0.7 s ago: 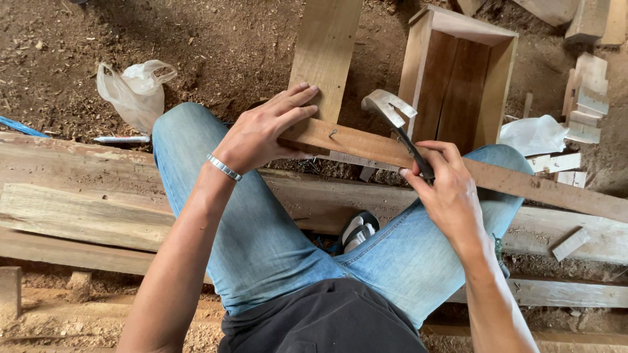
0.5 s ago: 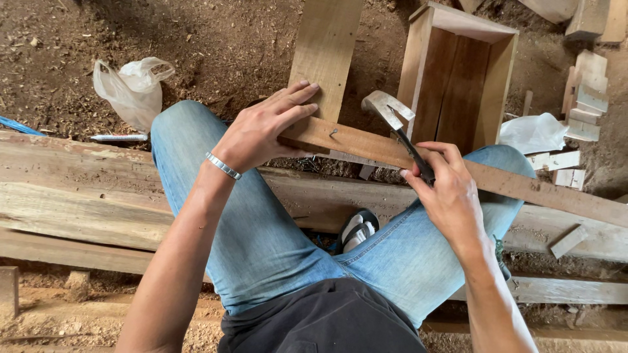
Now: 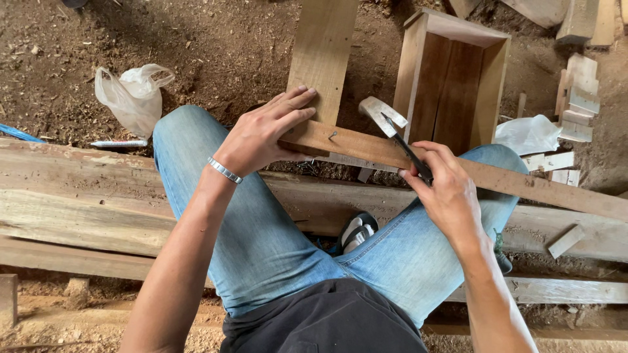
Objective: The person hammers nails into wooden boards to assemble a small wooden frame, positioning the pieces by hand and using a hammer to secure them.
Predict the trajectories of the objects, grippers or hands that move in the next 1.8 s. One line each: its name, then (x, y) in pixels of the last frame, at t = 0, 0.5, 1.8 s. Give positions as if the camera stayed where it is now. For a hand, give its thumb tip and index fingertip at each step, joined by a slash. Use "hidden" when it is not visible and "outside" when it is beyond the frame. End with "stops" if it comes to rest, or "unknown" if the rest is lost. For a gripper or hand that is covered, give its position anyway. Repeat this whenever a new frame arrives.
claw hammer with black handle: (397, 138) (393, 139) (510, 252)
left hand: (304, 159)/(313, 109) (322, 160)/(315, 116) (316, 159)/(296, 101)
right hand: (405, 173)/(417, 171) (403, 173)/(413, 153) (500, 278)/(495, 277)

